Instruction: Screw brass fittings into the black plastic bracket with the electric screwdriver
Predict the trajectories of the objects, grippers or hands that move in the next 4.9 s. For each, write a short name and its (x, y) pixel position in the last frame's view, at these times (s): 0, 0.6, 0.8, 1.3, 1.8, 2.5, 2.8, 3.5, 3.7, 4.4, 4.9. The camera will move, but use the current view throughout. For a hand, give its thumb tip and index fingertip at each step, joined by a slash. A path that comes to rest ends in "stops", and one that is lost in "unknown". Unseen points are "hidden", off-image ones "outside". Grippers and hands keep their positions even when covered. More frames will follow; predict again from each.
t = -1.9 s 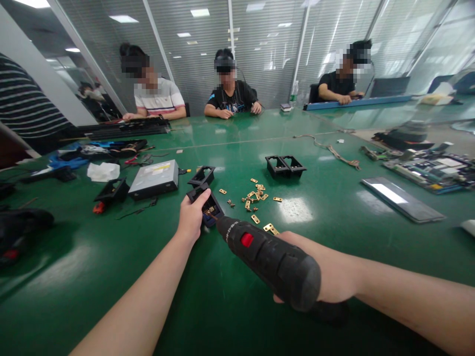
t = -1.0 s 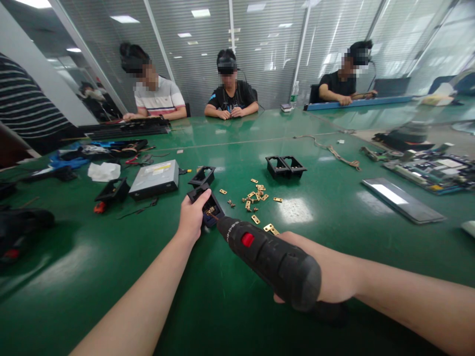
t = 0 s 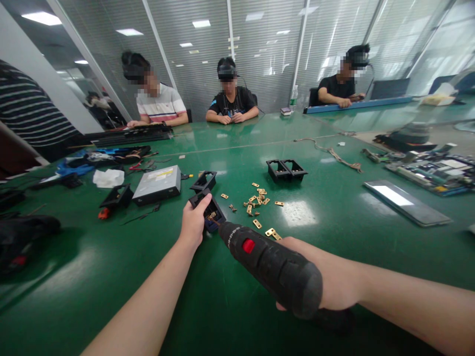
right hand: outside/(276, 289) outside/(270, 288) outside/(270, 288) (277, 353)/(272, 289) (280, 355)/(270, 288) outside/(273, 290) (278, 352)/(273, 290) (273, 351)/(272, 289) (275, 337)/(271, 289) (277, 338)/(275, 287) (276, 343)/(273, 290)

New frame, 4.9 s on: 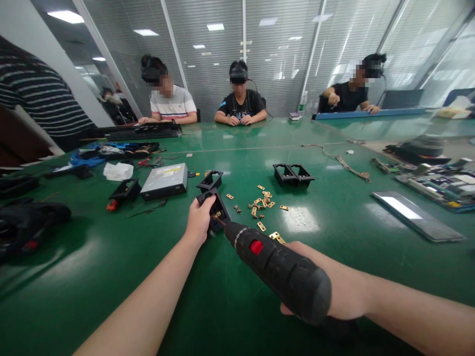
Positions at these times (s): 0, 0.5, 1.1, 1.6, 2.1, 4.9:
right hand: (279, 346)/(277, 293) outside/(279, 292) (291, 349)/(279, 292) (291, 353)/(278, 290) (279, 339)/(280, 291) (285, 354)/(277, 297)

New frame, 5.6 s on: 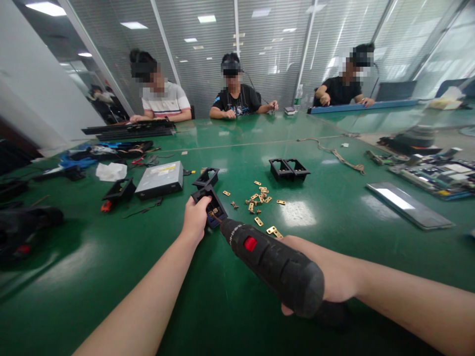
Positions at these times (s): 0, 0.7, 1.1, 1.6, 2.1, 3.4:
right hand: outside/(291, 293) (285, 343)/(271, 282) (285, 342)/(273, 283) outside/(280, 285) (294, 354)/(281, 284) (293, 355)/(273, 283)

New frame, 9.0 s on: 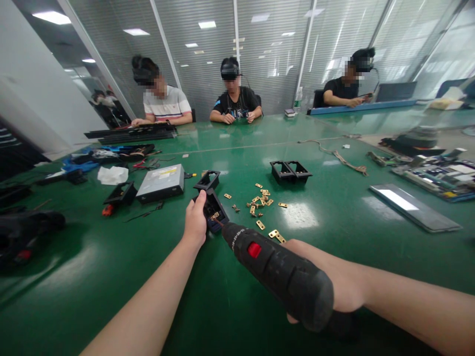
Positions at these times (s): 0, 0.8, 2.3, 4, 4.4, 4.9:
black cordless electric screwdriver: (278, 273) (273, 284) (275, 276) stops

